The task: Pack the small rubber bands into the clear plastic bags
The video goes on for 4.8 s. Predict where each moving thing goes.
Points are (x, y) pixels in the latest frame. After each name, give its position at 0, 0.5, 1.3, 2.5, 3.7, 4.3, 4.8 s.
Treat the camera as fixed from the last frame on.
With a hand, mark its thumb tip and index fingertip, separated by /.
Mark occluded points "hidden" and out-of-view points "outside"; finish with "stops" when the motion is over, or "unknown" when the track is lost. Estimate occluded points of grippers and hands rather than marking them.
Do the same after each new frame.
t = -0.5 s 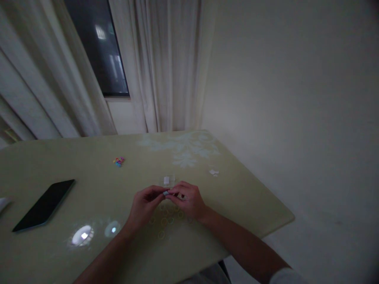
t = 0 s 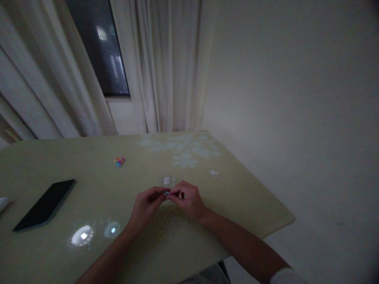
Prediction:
bunch of blue rubber bands: (167, 194) (168, 194) (169, 195) (168, 193) (164, 177) (162, 181) (162, 182)
left hand: (167, 194)/(169, 191) (167, 194)/(172, 190) (171, 195)/(172, 188) (171, 195)/(173, 187) (158, 190)/(165, 185) stops
right hand: (166, 198)/(169, 196) (167, 197)/(170, 196) (170, 196)/(167, 197) (170, 197)/(168, 197) (164, 176)/(162, 176) (165, 179)/(162, 180) (165, 178)/(162, 179)

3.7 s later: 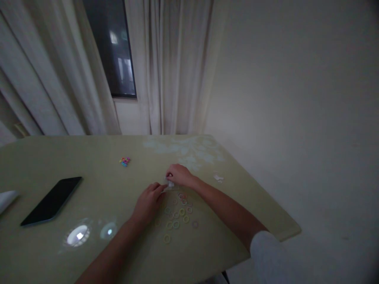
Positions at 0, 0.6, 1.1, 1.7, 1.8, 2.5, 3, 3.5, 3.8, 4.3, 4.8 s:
left hand: (162, 192)/(169, 187) (164, 193)/(170, 191) (164, 193)/(170, 191) (168, 208)/(173, 212) (168, 210)/(171, 214) (171, 211)/(175, 214) (172, 215)/(179, 218) (173, 212)/(178, 214) (170, 215)/(171, 216) (169, 197)/(171, 200) (173, 199)/(173, 198)
right hand: (167, 178)/(166, 178) (168, 182)/(165, 182) (169, 181)/(165, 182) (186, 202)/(184, 201) (189, 209)/(186, 209) (182, 201)/(181, 200) (173, 202)/(168, 200) (171, 200)/(171, 199) stops

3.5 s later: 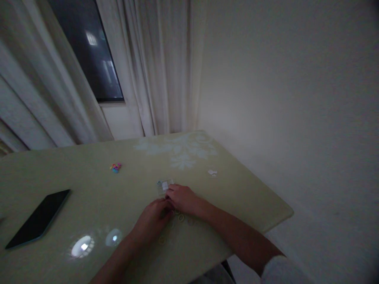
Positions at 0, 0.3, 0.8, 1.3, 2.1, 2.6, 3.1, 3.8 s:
left hand: (170, 212)/(175, 212) (167, 215)/(169, 216) (164, 198)/(166, 200) (167, 200)/(167, 198) (165, 198)/(162, 198) (165, 197)/(165, 197) (163, 194)/(162, 192) (160, 193)/(158, 191)
right hand: (167, 200)/(168, 199) (167, 200)/(169, 199) (169, 202)/(170, 198) (166, 200)/(169, 199) (166, 195)/(163, 194) (166, 193)/(169, 189) (176, 195)/(175, 194) (179, 195)/(180, 194)

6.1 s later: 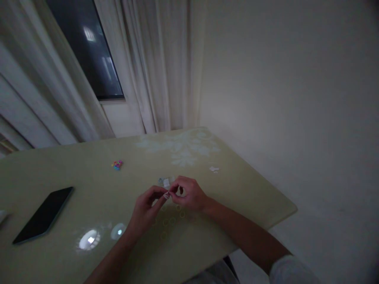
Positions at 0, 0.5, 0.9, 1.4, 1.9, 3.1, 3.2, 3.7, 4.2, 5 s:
bunch of pink rubber bands: (167, 195) (166, 194) (165, 194) (166, 195) (166, 194) (169, 192) (169, 192) (169, 192) (169, 192) (171, 187)
left hand: (168, 195)/(167, 194) (166, 194)/(165, 193) (165, 195)/(165, 193) (166, 195)/(165, 195) (166, 194)/(165, 192) (170, 193)/(169, 186) (170, 194)/(169, 186) (169, 194)/(170, 186) (169, 196)/(169, 189) (165, 191)/(164, 185)

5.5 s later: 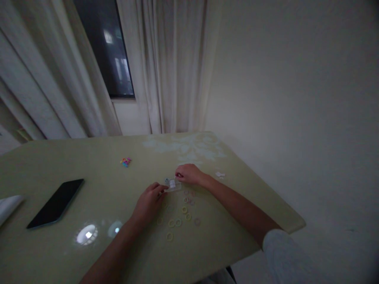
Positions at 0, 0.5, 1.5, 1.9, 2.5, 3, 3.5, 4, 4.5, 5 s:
left hand: (164, 192)/(170, 190) (163, 191)/(167, 191) (157, 213)/(158, 216) (154, 221)/(156, 225) (154, 219)/(156, 221) (164, 226)/(170, 225) (165, 223)/(171, 222) (169, 220)/(169, 222) (166, 221)/(171, 221) (168, 221)/(175, 217)
right hand: (177, 178)/(176, 177) (178, 179)/(176, 181) (185, 213)/(184, 210) (187, 218)/(185, 216) (187, 218)/(188, 215) (186, 215)/(187, 210) stops

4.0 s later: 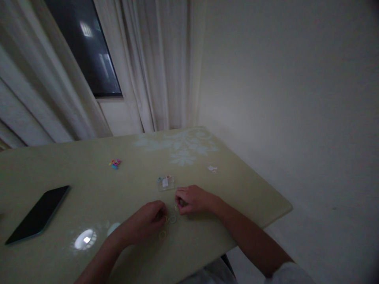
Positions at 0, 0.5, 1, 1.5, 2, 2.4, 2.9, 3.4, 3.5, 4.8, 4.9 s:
bunch of yellow rubber bands: (165, 219) (165, 218) (167, 216) (168, 216) (163, 233) (165, 231) (170, 207) (173, 206) (172, 205) (168, 198) (167, 196)
left hand: (163, 218)/(164, 220) (160, 220)/(166, 219) (162, 219)/(170, 215) (166, 215)/(167, 218) (156, 235)/(163, 236) (158, 231)/(162, 232) (170, 207)/(171, 205) (171, 204)/(171, 204) (171, 204)/(171, 205) (167, 198)/(170, 195) (167, 198)/(169, 193)
right hand: (179, 212)/(180, 207) (179, 211)/(180, 206) (179, 211)/(180, 206) (180, 212)/(179, 206) (180, 211)/(180, 206) (180, 211)/(180, 206) (178, 204)/(178, 201) (175, 207)/(175, 203) (174, 206)/(174, 202) (169, 203)/(170, 198) (168, 205)/(168, 196)

